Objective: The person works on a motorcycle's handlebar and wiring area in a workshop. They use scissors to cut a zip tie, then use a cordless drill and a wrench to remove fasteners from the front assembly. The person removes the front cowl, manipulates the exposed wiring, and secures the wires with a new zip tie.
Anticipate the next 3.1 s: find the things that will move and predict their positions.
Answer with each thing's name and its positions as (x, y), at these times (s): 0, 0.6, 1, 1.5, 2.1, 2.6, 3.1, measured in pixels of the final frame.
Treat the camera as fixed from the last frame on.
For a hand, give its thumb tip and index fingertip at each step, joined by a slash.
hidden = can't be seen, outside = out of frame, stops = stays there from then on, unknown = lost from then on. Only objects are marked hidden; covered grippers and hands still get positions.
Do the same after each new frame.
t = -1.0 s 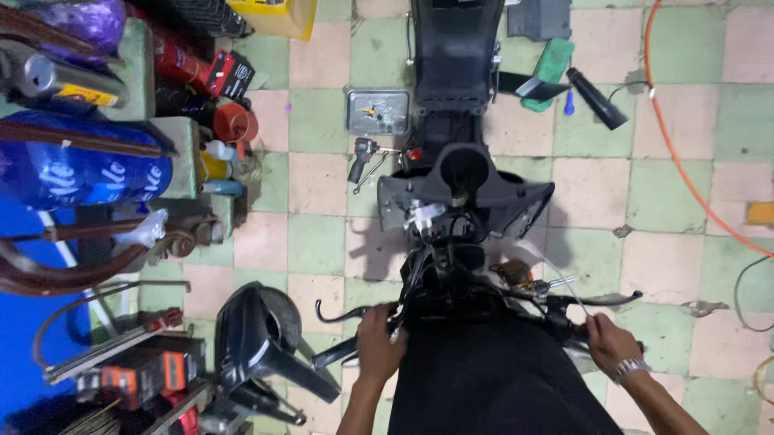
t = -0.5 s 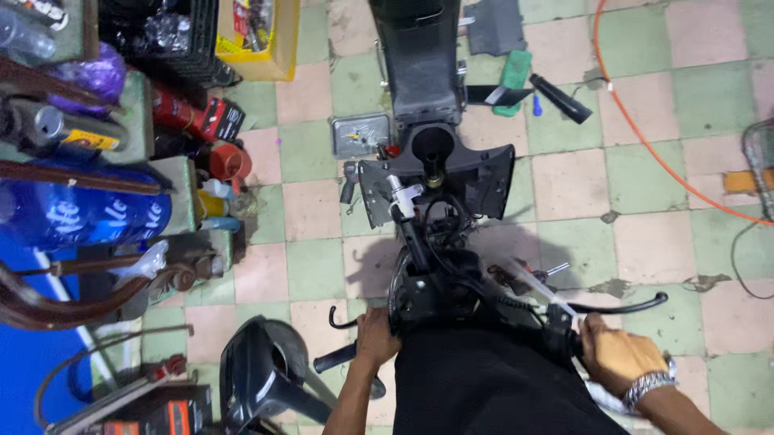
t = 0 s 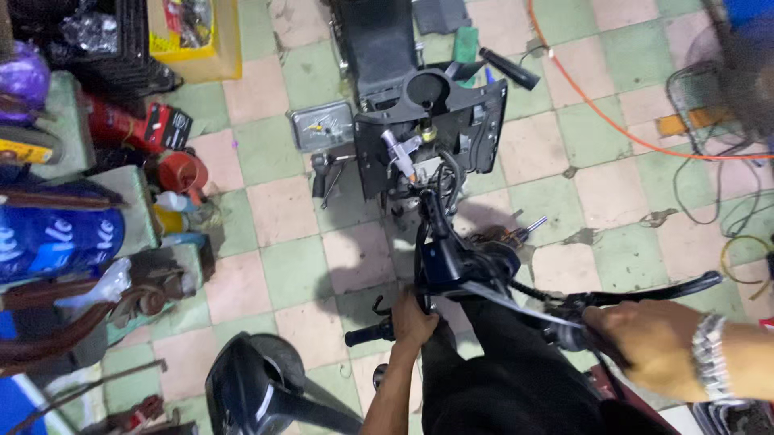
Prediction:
black motorcycle handlebar assembly with speedometer: (474, 280) (417, 268) (405, 282) (439, 314) (461, 314) (470, 305) (468, 294)
long white zip tie: (522, 308) (135, 400) (465, 348) (477, 285) (490, 266) (499, 263) (510, 240)
left hand: (433, 310)/(420, 293) (448, 289)/(443, 282) (458, 304)/(455, 287) (471, 332)/(479, 308) (459, 370)/(463, 353) (428, 220)/(428, 222) (396, 200)/(403, 202)
right hand: (604, 363)/(587, 324) (278, 414)/(279, 402) (489, 274)/(482, 269) (519, 317)/(526, 314) (535, 298)/(539, 294) (557, 296)/(558, 289) (564, 271)/(562, 270)

